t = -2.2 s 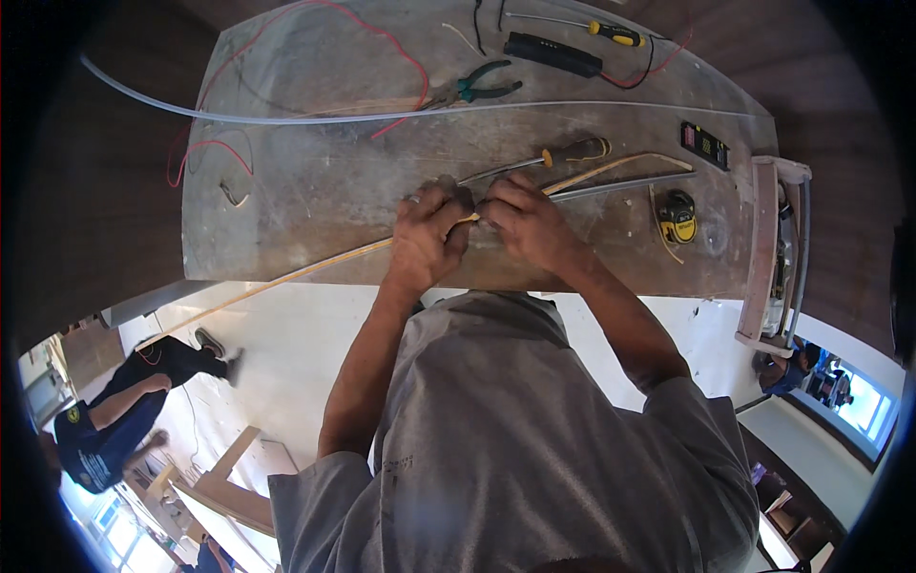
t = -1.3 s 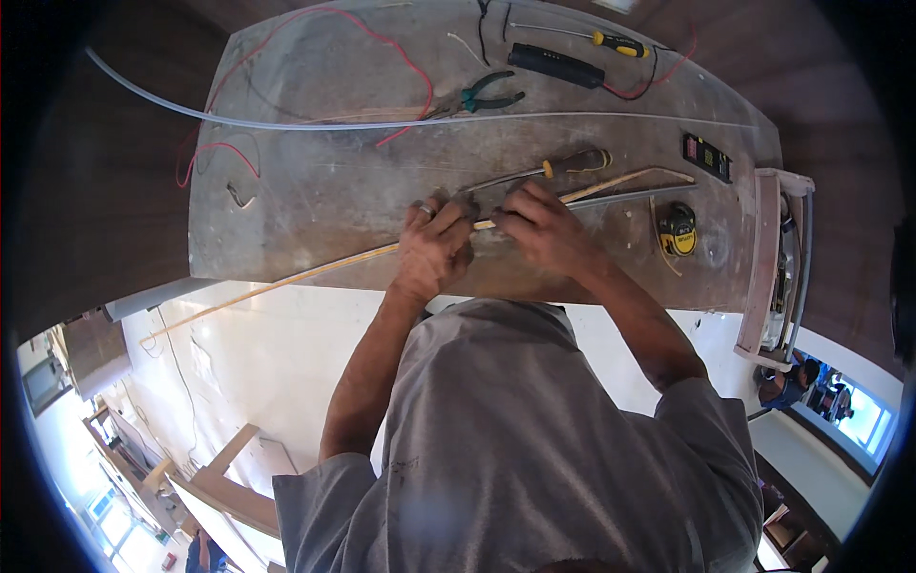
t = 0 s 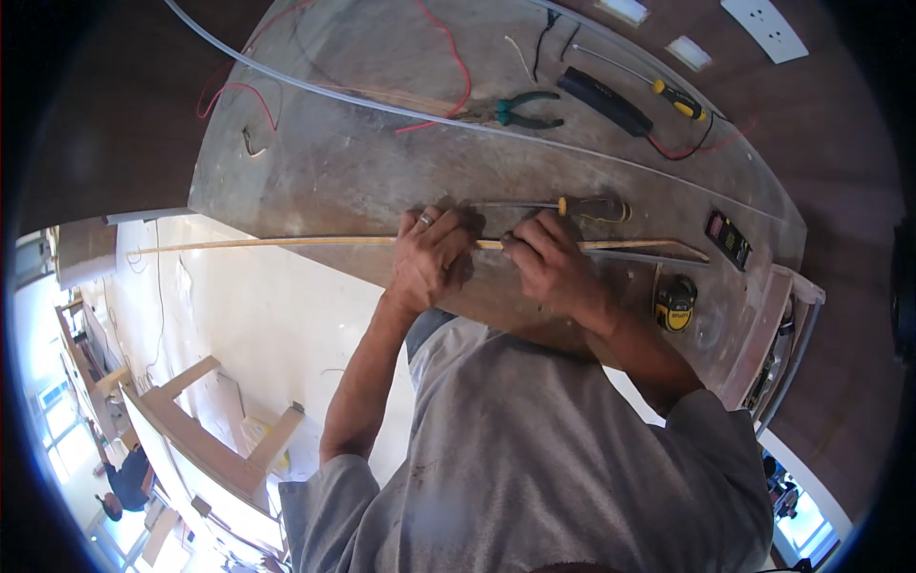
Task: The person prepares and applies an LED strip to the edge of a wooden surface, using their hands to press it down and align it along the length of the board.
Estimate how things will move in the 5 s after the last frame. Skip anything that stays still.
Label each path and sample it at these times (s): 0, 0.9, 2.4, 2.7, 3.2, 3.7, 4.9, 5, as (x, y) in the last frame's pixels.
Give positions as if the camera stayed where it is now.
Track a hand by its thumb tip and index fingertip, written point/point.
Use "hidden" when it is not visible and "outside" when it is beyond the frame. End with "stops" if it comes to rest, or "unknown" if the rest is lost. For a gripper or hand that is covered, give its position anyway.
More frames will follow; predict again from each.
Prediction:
long yellow LED strip: (389, 239) (405, 242) (403, 236) (396, 237) (393, 243) (363, 242) (355, 231) (357, 231)
left hand: (466, 254)/(472, 240) (479, 264)/(488, 248) (477, 254)/(489, 237) (473, 254)/(486, 229) (387, 246)/(387, 230) (479, 286)/(452, 240) (500, 279)/(484, 243) (500, 281)/(485, 246)
right hand: (521, 256)/(510, 240) (517, 265)/(515, 253) (527, 259)/(522, 249) (520, 261)/(521, 251) (476, 268)/(474, 250) (480, 262)/(467, 247) (493, 241)/(443, 216) (494, 240)/(442, 216)

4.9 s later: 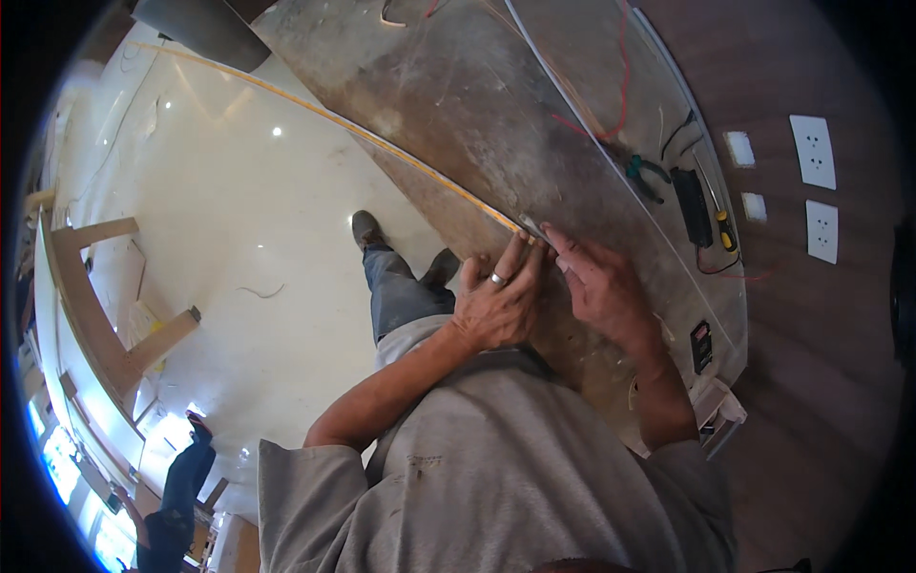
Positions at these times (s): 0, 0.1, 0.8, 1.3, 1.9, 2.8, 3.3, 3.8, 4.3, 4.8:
long yellow LED strip: (426, 170) (427, 171) (428, 178) (427, 178) (431, 179) (434, 179) (437, 184) (434, 189) (437, 186) (443, 194)
small metal utility blade: (535, 228) (536, 223) (522, 229) hidden hidden (518, 233) (519, 236) (519, 238) (518, 238) (520, 222)
left hand: (535, 294)/(544, 256) (535, 296)/(543, 259) (534, 306)/(540, 274) (534, 308)/(542, 278) (535, 308)/(541, 279) (535, 308)/(548, 271) (529, 300)/(536, 272) (536, 321)/(544, 294) (542, 316)/(557, 279) (536, 348)/(552, 269)
right hand: (569, 262)/(548, 217) (570, 262)/(546, 215) (561, 271)/(534, 222) (556, 271)/(527, 219) unknown

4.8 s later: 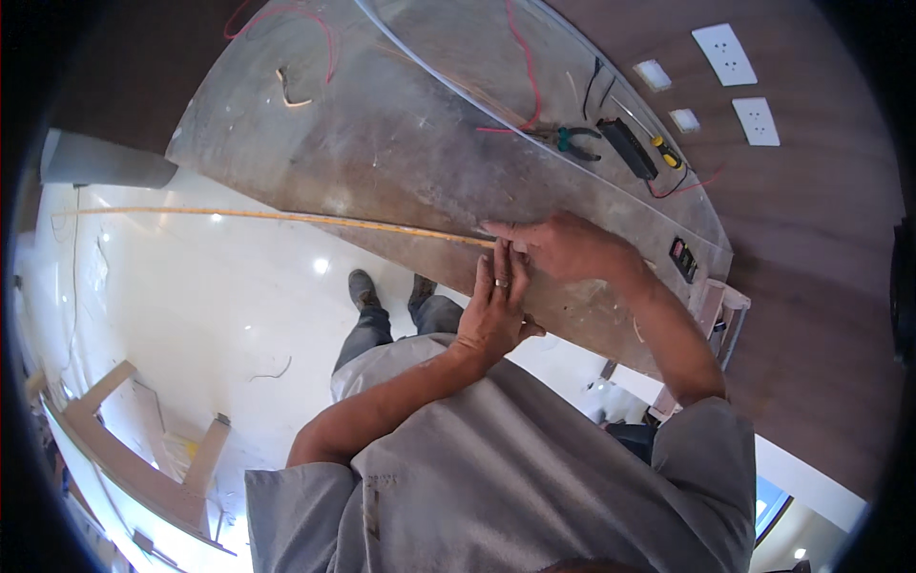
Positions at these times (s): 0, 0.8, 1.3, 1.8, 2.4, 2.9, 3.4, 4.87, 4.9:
long yellow LED strip: (405, 229) (379, 261) (406, 250) (419, 239) (447, 238) (434, 228) (432, 228) (439, 233) (439, 233)
small metal utility blade: (484, 231) (477, 250) (491, 232) (512, 242) (565, 197) hidden hidden (553, 216) (548, 215)
left hand: (540, 325)/(527, 255) (533, 331)/(522, 279) (523, 309)/(512, 263) (535, 306)/(531, 258) (529, 273)/(539, 243) (499, 247)/(519, 228) (502, 241)/(516, 233) (546, 272)/(554, 245) (542, 276)/(551, 249)
right hand: (523, 249)/(487, 221) (515, 257)/(482, 238) (535, 252)/(498, 229) (550, 264)/(518, 232) (585, 231)/(571, 192) (568, 243)/(567, 216) (558, 256)/(560, 240) (571, 230)/(564, 207) (567, 230)/(559, 206)

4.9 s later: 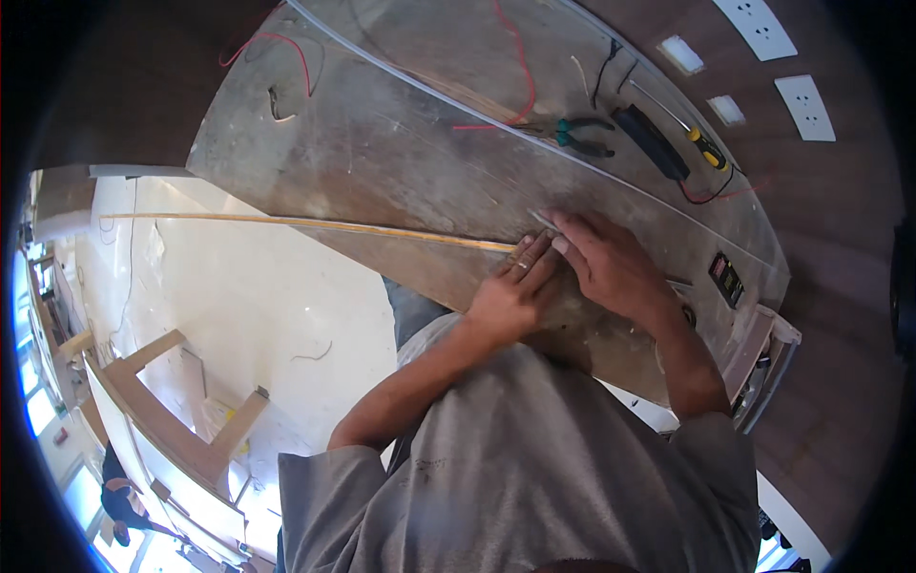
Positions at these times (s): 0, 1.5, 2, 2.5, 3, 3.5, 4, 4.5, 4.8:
long yellow LED strip: (429, 236) (385, 222) (363, 218) (334, 215) (293, 217) (428, 223) (422, 224) (435, 229) (451, 232)
small metal utility blade: (544, 221) (496, 234) (501, 228) (507, 223) hidden hidden hidden hidden hidden
left hand: (541, 289)/(553, 259) (468, 239)/(480, 231) (477, 222)/(480, 211) (482, 219)/(489, 208) (484, 217)/(490, 205) (476, 216)/(482, 202) (483, 217)/(490, 204) (470, 216)/(465, 214) (469, 228)/(462, 213)
right hand: (564, 238)/(560, 210) (516, 240)/(521, 234) (507, 237)/(513, 226) (508, 233)/(526, 220) (508, 228)/(509, 220) (522, 236)/(527, 227) (517, 236)/(522, 224) (602, 262)/(621, 259) (598, 252)/(618, 248)

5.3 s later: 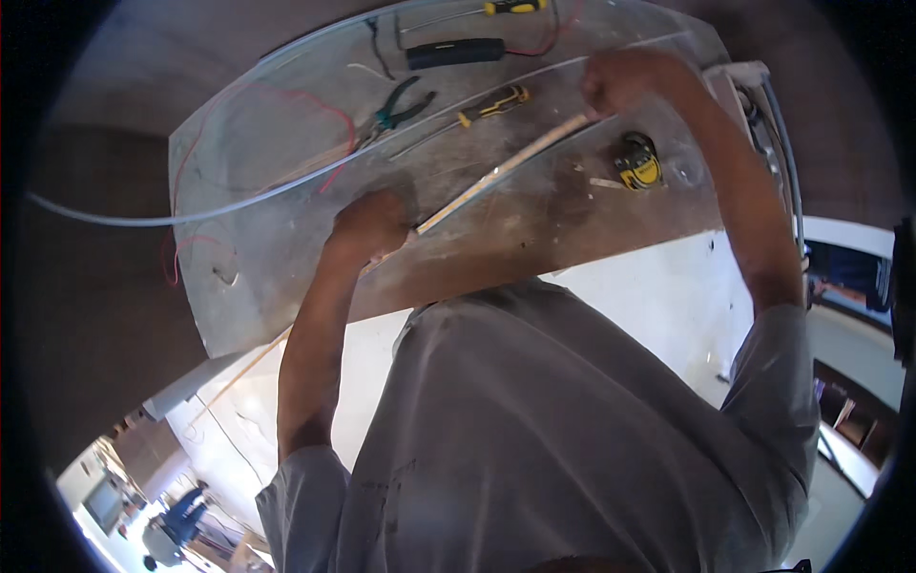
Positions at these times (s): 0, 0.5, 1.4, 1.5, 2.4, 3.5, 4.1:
long yellow LED strip: (384, 256) (380, 259) (374, 267) (373, 269) (365, 272) (399, 248) (400, 246)
small metal utility blade: hidden (431, 223) hidden hidden hidden hidden (427, 193)
left hand: (404, 231)/(390, 233) (402, 232)/(396, 230) (416, 226)/(406, 225) (416, 224)/(407, 223) (433, 226)/(435, 205) (492, 202)/(475, 187) (518, 195)/(487, 178)
right hand: (597, 115)/(597, 107) (447, 216)/(442, 206) (450, 207)/(443, 196) (450, 206)/(447, 192) (457, 198)/(455, 189) (479, 164)/(472, 159) (465, 169)/(429, 176)

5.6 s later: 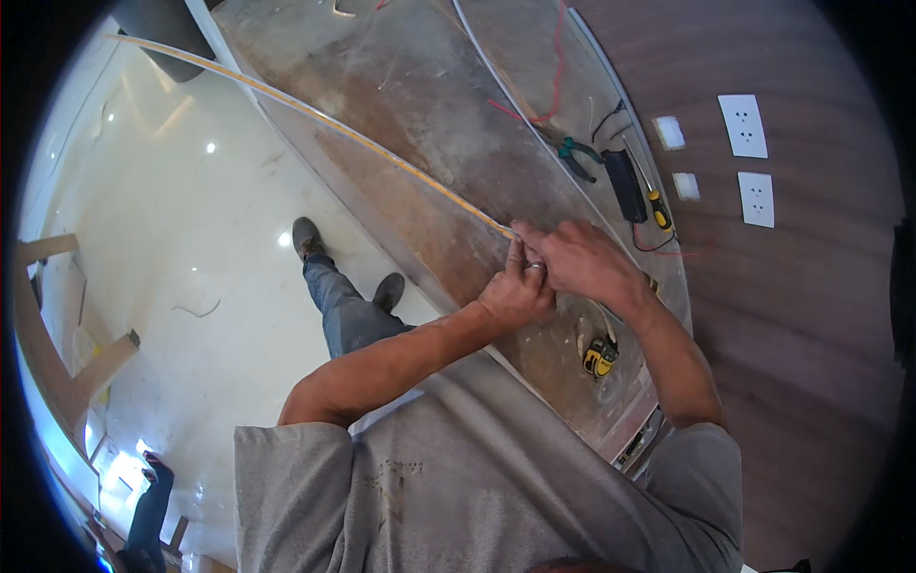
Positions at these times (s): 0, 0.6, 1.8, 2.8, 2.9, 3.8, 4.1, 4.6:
long yellow LED strip: (429, 182) (429, 176) (429, 180) (401, 213) (396, 221) (427, 211) (425, 193) (430, 184)
small metal utility blade: hidden hidden hidden (491, 241) (489, 242) (506, 233) (545, 226) hidden
worn yellow and black screwdriver: (578, 211) (578, 211) (578, 211) hidden hidden hidden hidden (601, 224)
left hand: (535, 293)/(543, 264) (528, 273)/(542, 247) (528, 279)/(541, 255) (516, 321)/(528, 285) (514, 329)/(526, 293) (529, 307)/(538, 274) (476, 247)/(512, 221) (476, 228)/(502, 217)
right hand: (545, 255)/(522, 221) (540, 250)/(520, 222) (529, 252)/(525, 227) (530, 281)/(510, 237) (527, 276)/(515, 238) (548, 264)/(524, 231) (561, 253)/(556, 224) (516, 249)/(524, 237)

